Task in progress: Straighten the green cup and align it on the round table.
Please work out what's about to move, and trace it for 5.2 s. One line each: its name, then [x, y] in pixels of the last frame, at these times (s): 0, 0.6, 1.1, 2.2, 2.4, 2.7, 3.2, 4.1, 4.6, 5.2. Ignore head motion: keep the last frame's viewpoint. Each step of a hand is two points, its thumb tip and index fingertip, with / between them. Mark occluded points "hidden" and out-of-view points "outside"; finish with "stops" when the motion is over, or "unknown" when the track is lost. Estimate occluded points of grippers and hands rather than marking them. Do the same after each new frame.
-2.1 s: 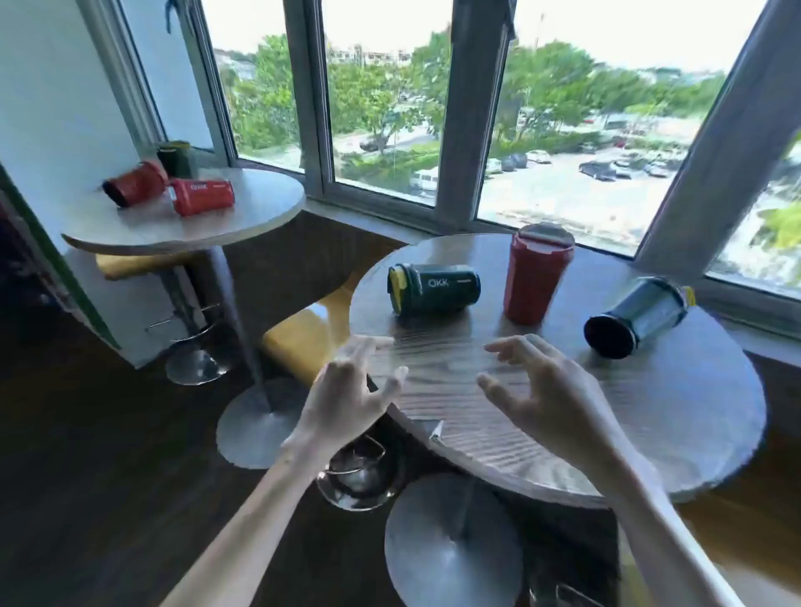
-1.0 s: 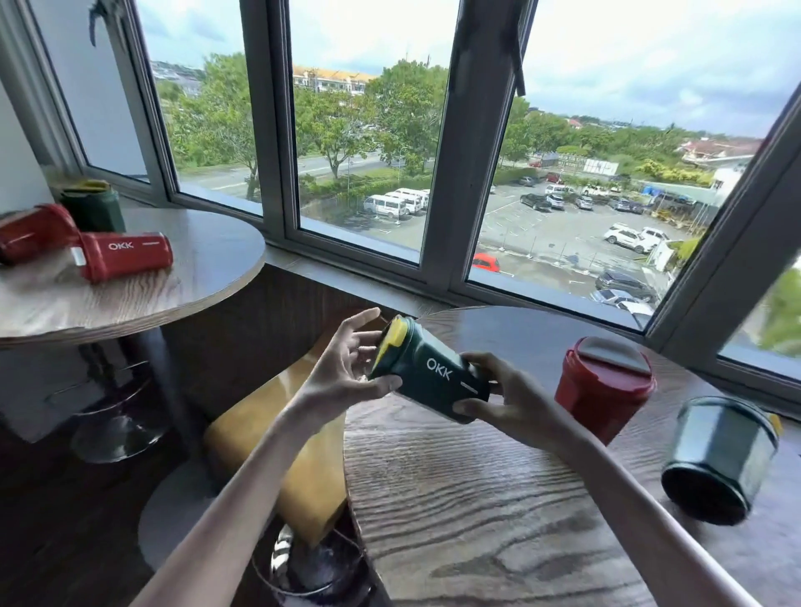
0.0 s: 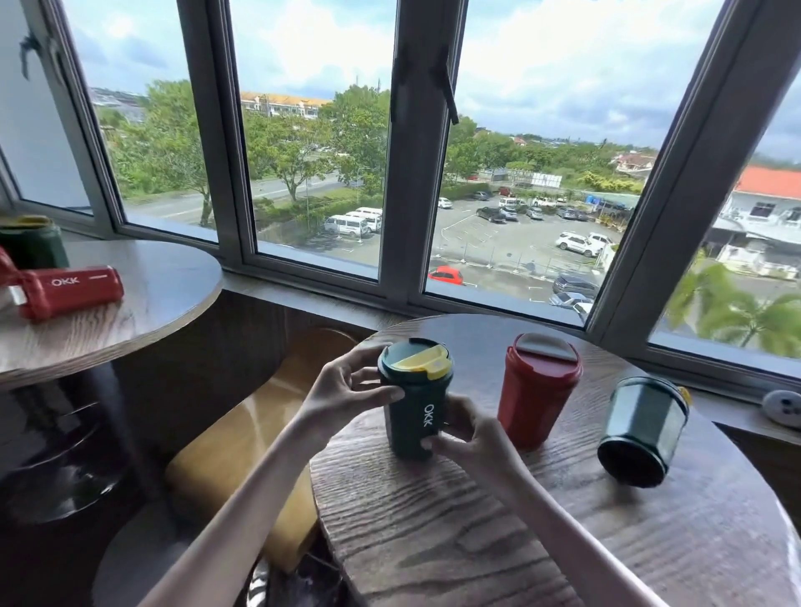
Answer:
green cup with yellow lid flap: [416, 397] [421, 405] [421, 405] [421, 405] [421, 405] [421, 405] [421, 405] [421, 403] [535, 431] [528, 442]
green cup with yellow lid flap: [643, 431] [643, 431] [643, 431] [697, 396] [705, 419] [704, 438] [682, 434] [683, 433] [626, 428] [613, 443]
left hand: [408, 404]/[398, 351] [390, 440]/[382, 416] [626, 471]/[610, 438] unknown
right hand: [425, 450]/[434, 400] [445, 456]/[456, 420] [684, 465]/[691, 451] [718, 412]/[739, 364] [740, 443]/[738, 386] [736, 464]/[742, 408] [695, 463]/[715, 422] [656, 453]/[713, 418] [608, 463]/[651, 405] [622, 499]/[624, 421]

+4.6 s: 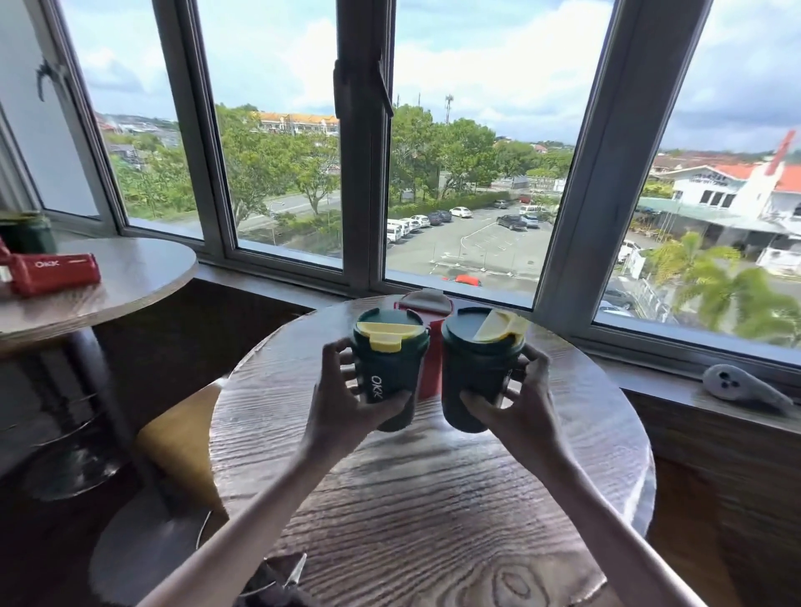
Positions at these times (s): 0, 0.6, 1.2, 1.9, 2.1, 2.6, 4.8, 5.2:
green cup with yellow lid flap: [479, 368] [471, 383] [467, 384] stops
left hand: [412, 400]/[362, 345] [408, 417]/[360, 362] [404, 426]/[364, 366] [399, 425]/[362, 372] [402, 425]/[360, 370] [396, 422]/[360, 367] [334, 436]/[309, 396] [392, 435]/[369, 387]
right hand: [459, 397]/[505, 347] [461, 425]/[492, 366] [453, 425]/[491, 366] [453, 425]/[483, 373] [457, 424]/[484, 373] [456, 423]/[484, 373] [437, 292]/[435, 268] [491, 389]/[506, 359]

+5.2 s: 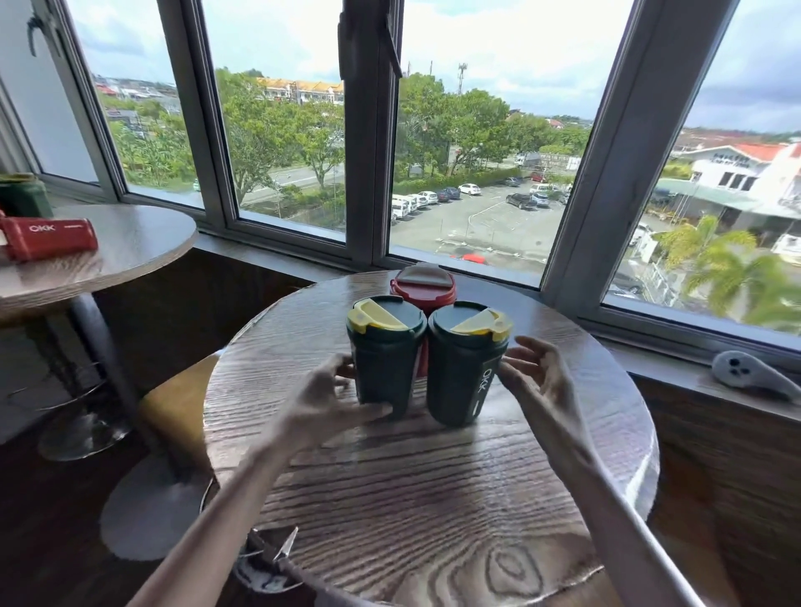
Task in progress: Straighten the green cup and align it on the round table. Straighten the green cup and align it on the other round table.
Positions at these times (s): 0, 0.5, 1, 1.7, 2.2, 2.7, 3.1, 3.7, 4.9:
left hand: [389, 411]/[367, 362] [353, 409]/[336, 380] outside unknown
right hand: [493, 368]/[510, 337] [472, 394]/[495, 372] outside unknown

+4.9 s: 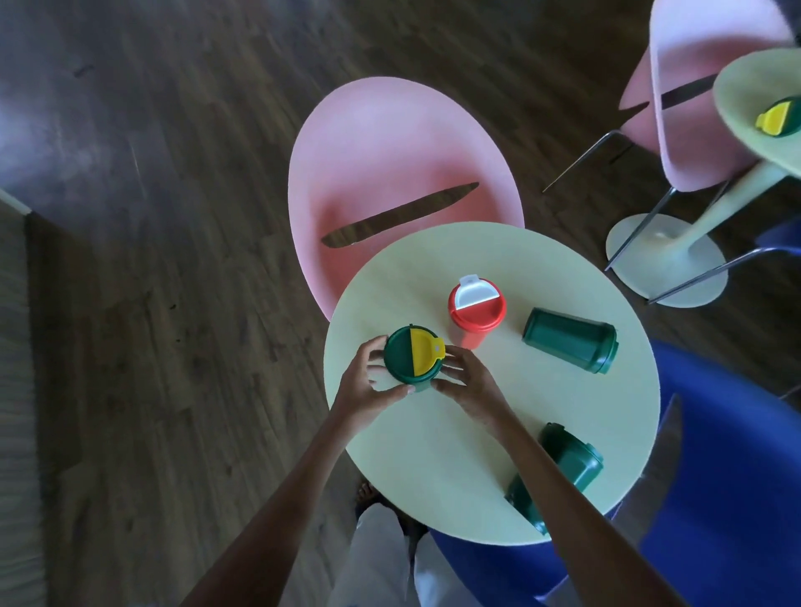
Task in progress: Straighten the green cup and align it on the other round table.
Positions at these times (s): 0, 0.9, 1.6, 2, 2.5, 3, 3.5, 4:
green cup with yellow lid flap: [559, 472] [554, 476] [564, 398] [558, 408] stops
green cup with yellow lid flap: [571, 340] [571, 340] [571, 340] [571, 340] [581, 336] [582, 334] [644, 306] [621, 346]
left hand: [413, 388]/[388, 342] [568, 461]/[545, 437] [552, 428]/[542, 376] [547, 432]/[537, 390] [579, 350]/[581, 314] [560, 341]/[574, 307] [613, 336]/[612, 297] [591, 371]/[594, 329]
right hand: [430, 386]/[439, 353] [577, 471]/[588, 468] [562, 434]/[591, 397] [567, 453]/[589, 410] [613, 360]/[627, 318] [608, 366]/[616, 314] [665, 314]/[676, 287] [619, 379]/[644, 331]

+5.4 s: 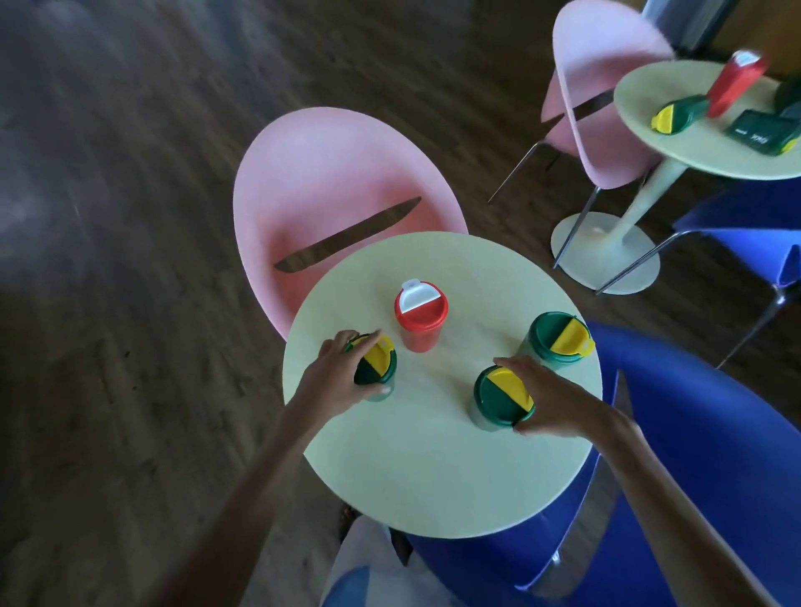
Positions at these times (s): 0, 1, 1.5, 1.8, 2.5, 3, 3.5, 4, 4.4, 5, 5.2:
green cup with yellow lid flap: [373, 363] [374, 385] [382, 384] [405, 372] stops
green cup with yellow lid flap: [502, 397] [491, 399] [484, 397] [467, 377] stops
green cup with yellow lid flap: [556, 342] [556, 342] [556, 342] [556, 342] [556, 342] [556, 342] [549, 342] [512, 315] [469, 306] [456, 308] [457, 312]
left hand: [385, 387]/[378, 328] [386, 420]/[351, 359] [401, 417]/[368, 366] [427, 402]/[391, 356] [428, 403]/[389, 362] [429, 398]/[385, 349] [434, 326]/[418, 276] [434, 329]/[417, 277] [429, 326]/[406, 277] stops
right hand: [520, 429]/[497, 355] [487, 433]/[508, 360] [477, 431]/[502, 369] [451, 404]/[492, 352] [448, 401]/[492, 354] [447, 404]/[497, 353] [536, 346]/[587, 309] [511, 337]/[513, 285] [485, 329]/[454, 277] [453, 334]/[452, 279] [454, 337]/[453, 283]

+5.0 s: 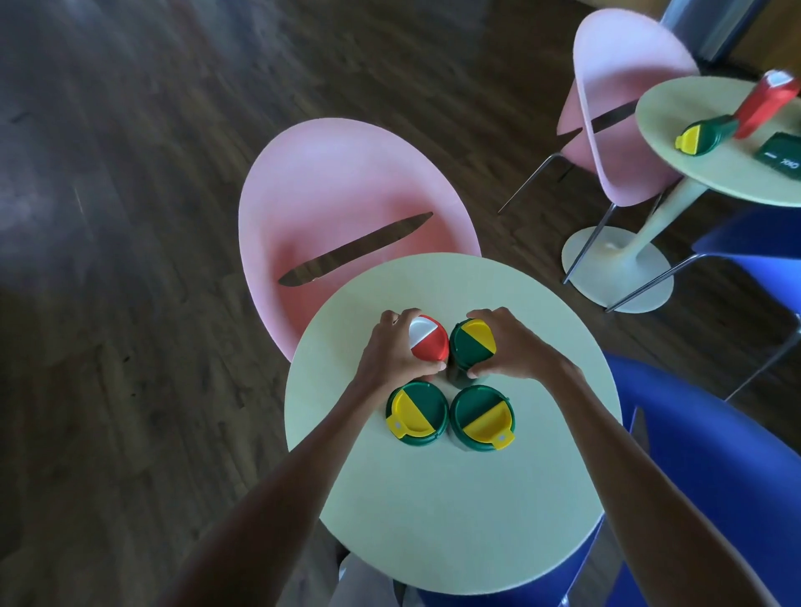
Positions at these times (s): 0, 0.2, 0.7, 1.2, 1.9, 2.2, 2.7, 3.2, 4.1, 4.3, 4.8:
left hand: [444, 365]/[419, 309] [443, 372]/[422, 315] [425, 364]/[394, 317] [432, 447]/[404, 383] [428, 439]/[389, 369] [436, 369]/[404, 319] [440, 370]/[413, 317] [442, 371]/[415, 315] [438, 366]/[399, 314] [440, 369]/[412, 314] [436, 359]/[406, 311]
right hand: [468, 375]/[468, 313] [470, 379]/[469, 318] [486, 365]/[512, 328] [469, 452]/[502, 395] [465, 439]/[506, 385] [477, 367]/[517, 319] [462, 370]/[488, 315] [465, 370]/[490, 315] [462, 372]/[487, 310] [463, 368]/[485, 315] [461, 362]/[485, 307]

